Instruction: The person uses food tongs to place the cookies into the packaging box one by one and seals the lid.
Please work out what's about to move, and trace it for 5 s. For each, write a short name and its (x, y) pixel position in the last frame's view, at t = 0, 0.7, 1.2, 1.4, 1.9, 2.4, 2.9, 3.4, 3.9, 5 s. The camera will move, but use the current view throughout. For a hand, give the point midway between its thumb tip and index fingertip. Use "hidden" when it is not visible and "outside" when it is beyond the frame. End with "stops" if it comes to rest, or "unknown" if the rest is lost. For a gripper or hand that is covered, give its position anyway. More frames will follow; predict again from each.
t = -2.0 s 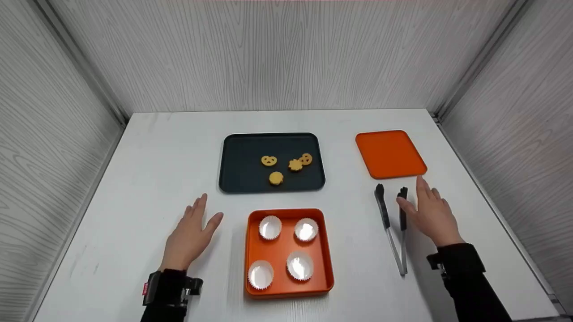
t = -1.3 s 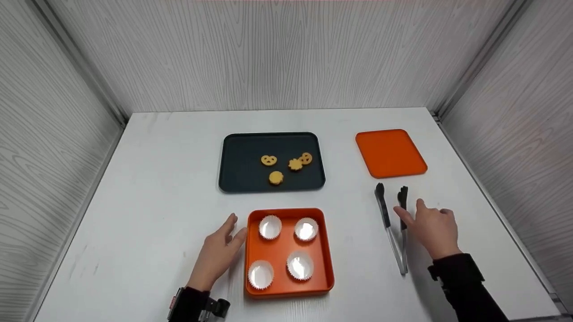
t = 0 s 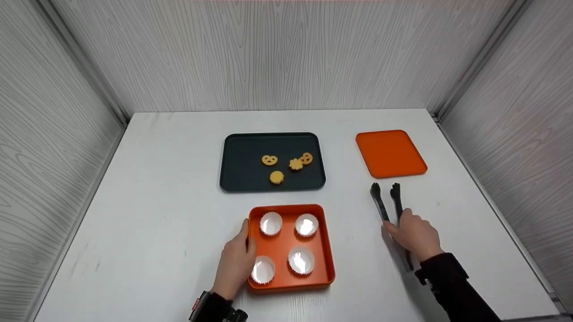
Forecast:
black food tongs: (394, 223) (388, 204) (381, 193) (376, 191) (359, 182) (334, 180) (324, 178) (322, 179) (321, 177) (322, 172)
right hand: (390, 223) (385, 204) (375, 186) (370, 183) (352, 176) (330, 175) (318, 174) (316, 173) (316, 171) (320, 166)

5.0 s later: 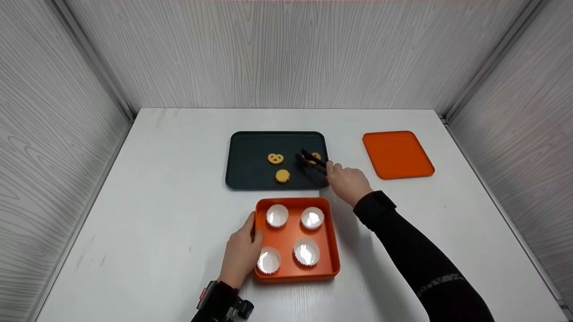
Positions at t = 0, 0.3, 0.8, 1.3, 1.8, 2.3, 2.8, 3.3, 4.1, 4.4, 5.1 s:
black food tongs: (329, 172) (331, 170) (335, 171) (343, 180) (346, 201) (352, 222) (351, 226) (348, 225) stops
flower-shaped cookie: (303, 157) (303, 156) (304, 152) (308, 156) (304, 177) (306, 204) (308, 212) stops
right hand: (327, 165) (330, 164) (332, 166) (339, 177) (342, 200) (349, 220) (349, 224) (350, 220) (345, 222) (349, 221) (343, 220)

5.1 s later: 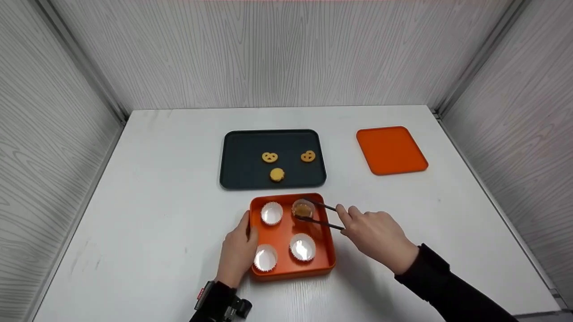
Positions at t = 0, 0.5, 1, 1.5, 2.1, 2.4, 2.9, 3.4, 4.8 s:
black food tongs: (341, 219) (347, 211) (352, 191) (349, 181) (339, 171) (336, 168) (333, 162) (334, 163) (339, 168)
right hand: (338, 216) (344, 208) (348, 188) (345, 179) (337, 171) stops

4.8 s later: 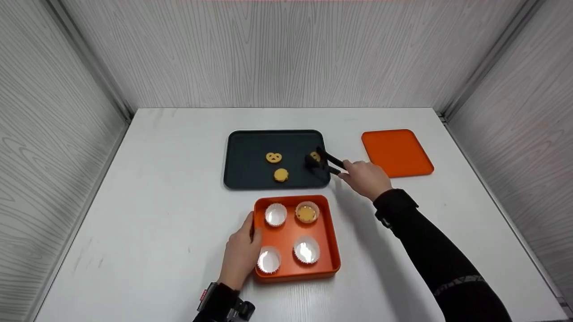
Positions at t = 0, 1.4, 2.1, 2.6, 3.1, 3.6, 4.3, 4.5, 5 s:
black food tongs: (344, 170) (326, 199) (320, 216) stops
pretzel-shaped cookie: (314, 157) (281, 186) (276, 208) (275, 212) (275, 214) stops
right hand: (339, 170) (320, 196) (314, 213) (312, 215) (310, 215) (310, 216) (309, 216) (310, 216) (316, 216)

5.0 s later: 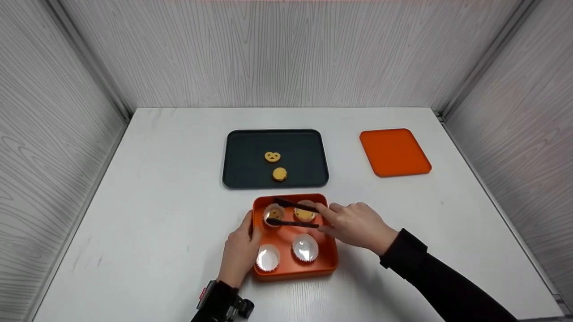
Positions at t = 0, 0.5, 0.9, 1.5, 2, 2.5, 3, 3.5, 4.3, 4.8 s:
black food tongs: (320, 218) (326, 207) (331, 202) (333, 197) (330, 191) (321, 187) (318, 186) stops
right hand: (314, 215) (323, 205) (328, 199) (329, 194) (325, 187) (316, 183) (311, 180) (309, 180) stops

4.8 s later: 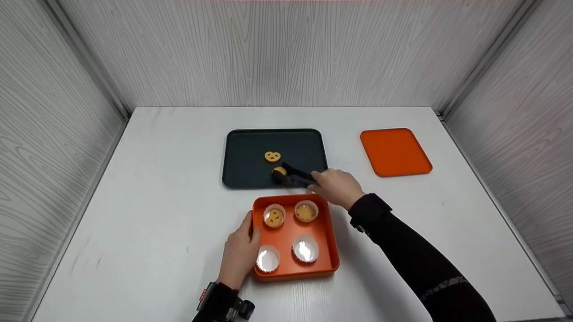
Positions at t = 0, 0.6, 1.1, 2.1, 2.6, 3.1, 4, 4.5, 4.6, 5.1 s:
black food tongs: (316, 182) (316, 183) (321, 182) (333, 190) (340, 201) (352, 212) (359, 239) (356, 247) (355, 248) (350, 244)
round cookie: (279, 172) (279, 171) (282, 168) (291, 172) (293, 182) (301, 193) (307, 232) (305, 243) stops
right hand: (307, 179) (308, 180) (312, 178) (328, 187) (335, 198) (346, 208) (354, 236) (352, 245) stops

